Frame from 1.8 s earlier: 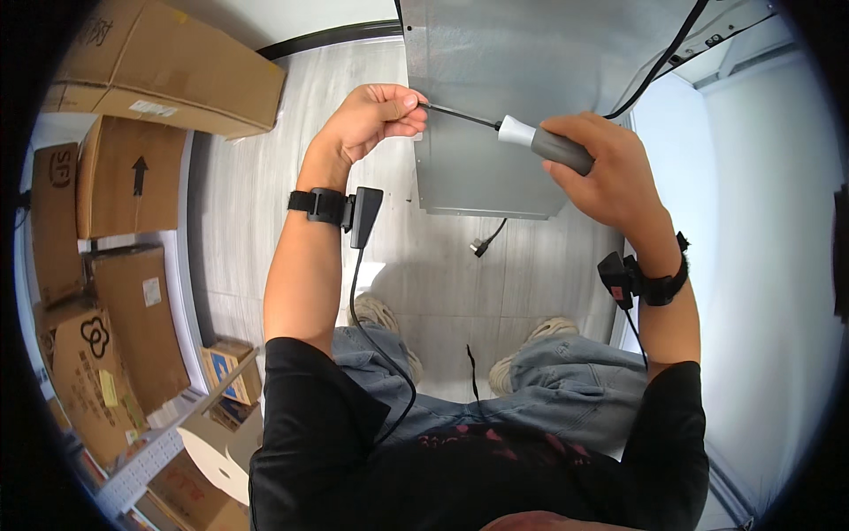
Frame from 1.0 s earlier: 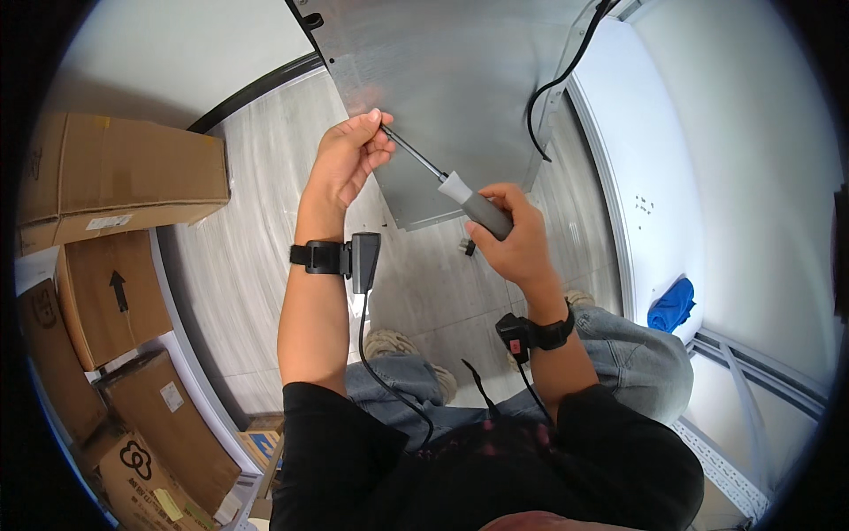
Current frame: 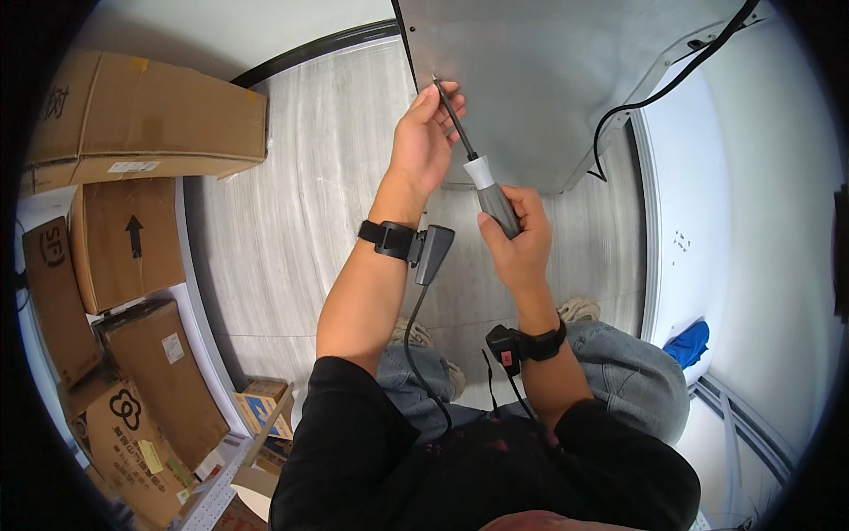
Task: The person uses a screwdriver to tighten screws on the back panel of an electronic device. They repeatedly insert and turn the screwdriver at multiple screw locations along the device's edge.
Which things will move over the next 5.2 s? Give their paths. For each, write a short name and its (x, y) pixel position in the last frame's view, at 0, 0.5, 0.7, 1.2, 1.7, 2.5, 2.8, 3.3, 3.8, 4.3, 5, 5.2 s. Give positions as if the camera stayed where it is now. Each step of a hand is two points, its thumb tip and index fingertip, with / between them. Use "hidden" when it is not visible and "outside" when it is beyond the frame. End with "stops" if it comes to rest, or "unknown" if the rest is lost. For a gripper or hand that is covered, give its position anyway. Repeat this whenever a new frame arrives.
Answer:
gray and white screwdriver: (479, 171) (477, 180) (475, 182) (465, 186) (452, 172) (454, 168) (448, 166) (442, 166) stops
small metal screw: (434, 78) (434, 91) (429, 95) (427, 107) (424, 88) (426, 82) stops
left hand: (434, 88)/(455, 88) (427, 93)/(445, 84) (424, 95)/(443, 90) (422, 107)/(441, 103) (418, 90)/(438, 90) (419, 85)/(434, 86) (419, 86)/(433, 86) (422, 86)/(443, 89) (426, 88)/(445, 94) (428, 96)/(444, 103) (434, 93)/(445, 108) (434, 92)/(448, 106)
right hand: (483, 216)/(497, 196) (484, 219)/(497, 200) (481, 220)/(493, 201) (469, 221)/(480, 205) (453, 211)/(466, 194) (454, 209)/(467, 192) (448, 206)/(458, 193) (458, 194)/(455, 195) (448, 199)/(452, 198) (429, 199)/(464, 185) (425, 195)/(451, 191) (433, 191)/(453, 187)

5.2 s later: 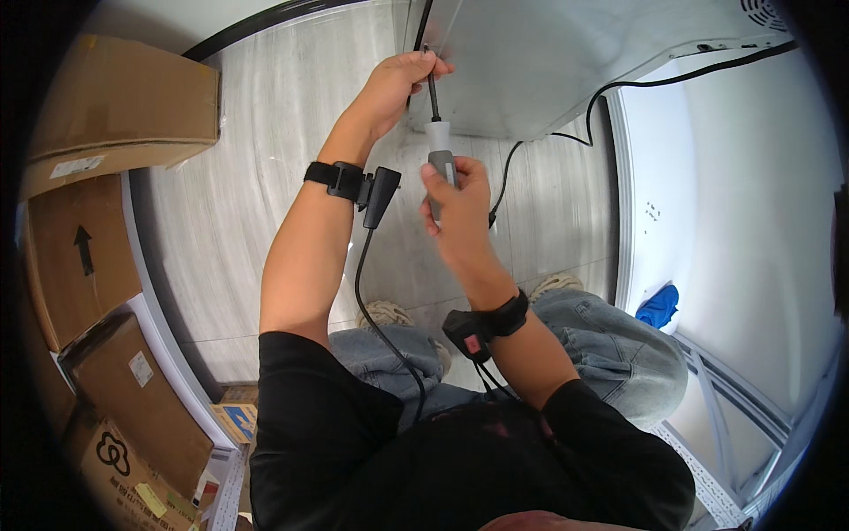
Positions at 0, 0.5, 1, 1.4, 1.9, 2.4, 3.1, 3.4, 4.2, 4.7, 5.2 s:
gray and white screwdriver: (438, 135) (437, 135) (443, 133) (445, 133) (444, 132) (447, 135) (508, 169) (559, 168) (791, 203) (678, 241) (667, 244)
small metal screw: hidden hidden hidden hidden hidden hidden hidden hidden hidden (639, 200) (630, 181)
left hand: (430, 56)/(444, 72) (432, 57)/(449, 65) (431, 57)/(448, 60) (430, 61)/(448, 56) (431, 60)/(449, 53) (430, 61)/(446, 52) (429, 67)/(430, 56) (425, 74)/(423, 61) (645, 192)/(643, 191) (633, 209)/(633, 200) (634, 207)/(633, 202)
right hand: (433, 163)/(449, 159) (441, 164)/(435, 170) (468, 166)/(445, 172) (473, 165)/(449, 174) (468, 164)/(446, 174) (481, 170)/(436, 176) (530, 206)/(495, 204) (559, 208)/(535, 195) (782, 217)/(770, 208) (672, 254)/(665, 253) (663, 260)/(662, 255)

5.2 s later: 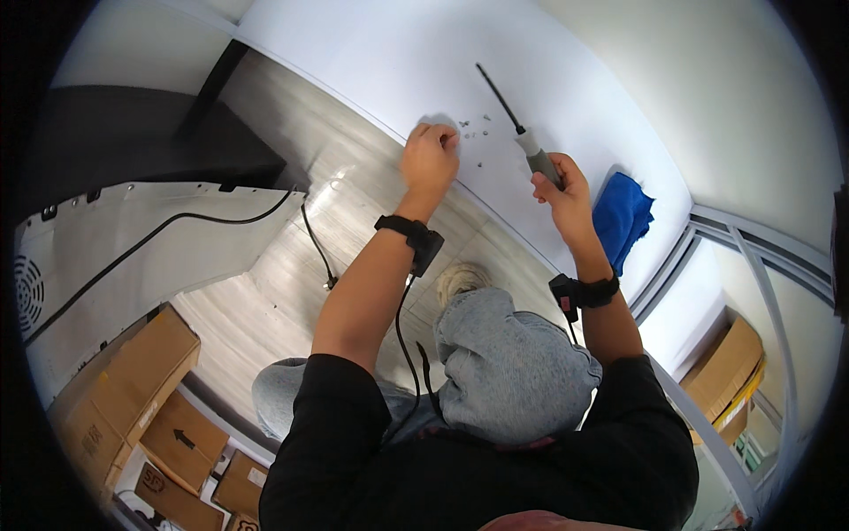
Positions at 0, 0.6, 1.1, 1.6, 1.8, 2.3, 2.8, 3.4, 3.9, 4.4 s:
gray and white screwdriver: (528, 143) (368, 176) (254, 236) (190, 292) (157, 322) (193, 337) (182, 354) stops
small metal screw: (378, 151) (281, 191) (224, 279) (194, 305) (153, 328) (143, 307) (135, 307) (133, 303) (124, 345) (125, 336)
left hand: (452, 140)/(448, 135) (280, 197)/(282, 189) (223, 283)/(224, 275) (189, 308)/(190, 301) (150, 332)/(151, 324) (139, 309)/(145, 302) (135, 311)/(139, 302) (135, 309)/(137, 297) (141, 320)/(157, 322) (144, 324)/(157, 329)
right hand: (534, 173)/(537, 162) (405, 187)/(388, 163) (287, 220)/(257, 207) (214, 273)/(182, 275) (181, 315)/(156, 305) (216, 365)/(216, 339) (200, 380)/(207, 362) (193, 379)/(204, 364) (188, 374)/(194, 376) (190, 364)/(196, 371)

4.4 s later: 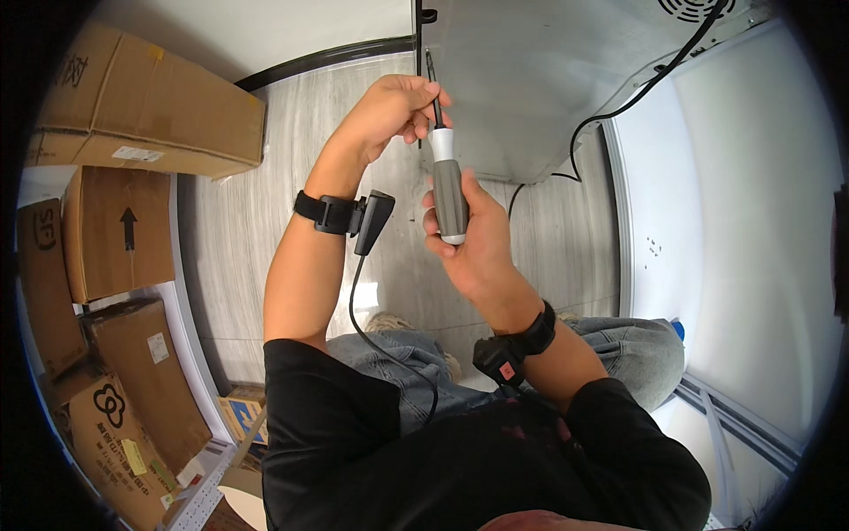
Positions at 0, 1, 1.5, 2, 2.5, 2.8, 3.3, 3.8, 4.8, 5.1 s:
left hand: (439, 80)/(443, 104) (442, 92)/(446, 115) (443, 101)/(447, 119) (450, 102)/(442, 121) (447, 94)/(446, 113) (443, 86)/(442, 106) (443, 78)/(451, 94) (443, 72)/(448, 93) stops
right hand: (461, 175)/(437, 185) (422, 193)/(449, 169) (421, 194)/(452, 167) (424, 187)/(461, 156) (423, 176)/(452, 161) (417, 181)/(441, 166) (424, 174)/(445, 161) (422, 180)/(443, 160) (421, 177)/(440, 158) (426, 174)/(443, 156)

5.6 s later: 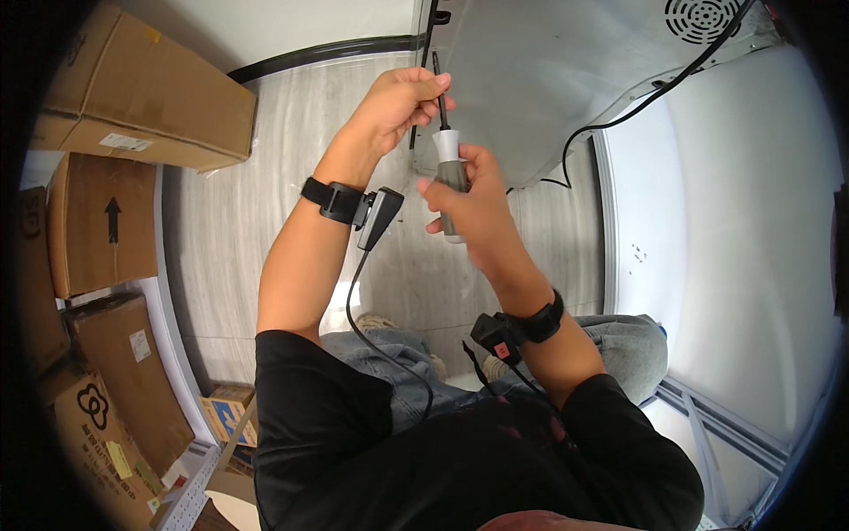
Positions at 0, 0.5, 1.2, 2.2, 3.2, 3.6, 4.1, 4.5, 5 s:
gray and white screwdriver: (446, 146) (454, 141) (457, 143) (477, 138) (467, 168) (622, 188) (679, 268) (639, 294) (622, 278)
small metal screw: hidden hidden hidden hidden hidden hidden (633, 275) (633, 275) (623, 241)
left hand: (443, 76)/(450, 86) (447, 70)/(455, 61) (435, 64)/(453, 59) (430, 59)/(450, 57) (432, 62)/(450, 65) (526, 122)/(535, 133) (615, 265)/(614, 258) (612, 267)/(612, 258) (598, 230)/(596, 229)
right hand: (427, 177)/(447, 156) (467, 167)/(456, 159) (473, 176)/(465, 176) (521, 175)/(475, 184) (503, 204)/(475, 215) (657, 215)/(644, 205) (684, 290)/(678, 286) (640, 311)/(638, 307) (625, 295)/(626, 287)

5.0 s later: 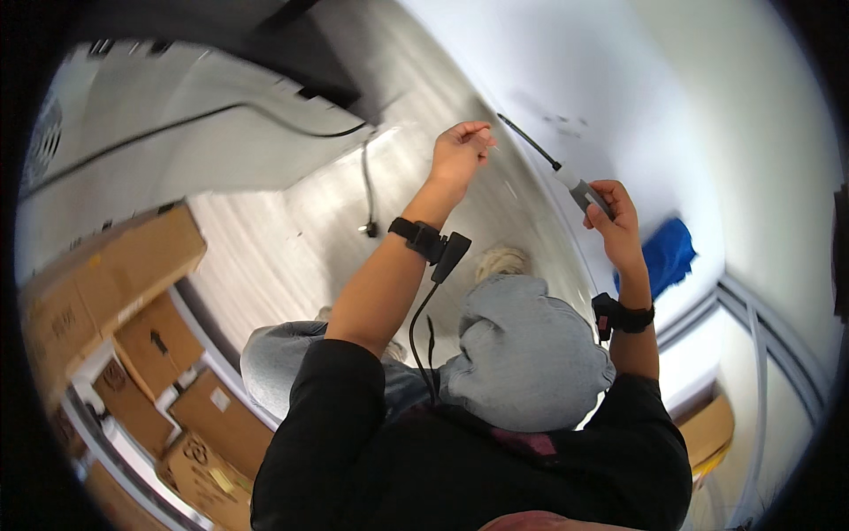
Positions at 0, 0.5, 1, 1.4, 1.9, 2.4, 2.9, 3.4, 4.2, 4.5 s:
gray and white screwdriver: (568, 178) (407, 154) (362, 152) (349, 119) (329, 99) (351, 141) (336, 140) (331, 136) stops
small metal screw: (487, 131) (282, 180) (251, 187) (240, 147) (260, 104) (285, 93) (279, 86) (273, 81) stops
left hand: (482, 132)/(486, 131) (292, 170)/(303, 163) (264, 176)/(275, 168) (259, 133)/(273, 122) (289, 80)/(300, 78) (303, 82)/(314, 78) (298, 77)/(308, 71) stops
right hand: (585, 203)/(586, 188) (441, 160)/(434, 143) (400, 156)/(390, 136) (401, 129)/(388, 100) (370, 117)/(369, 83) (366, 170)/(381, 158) (350, 173)/(363, 160) (344, 167)/(357, 154) (340, 165)/(357, 149) (338, 159)/(368, 150)

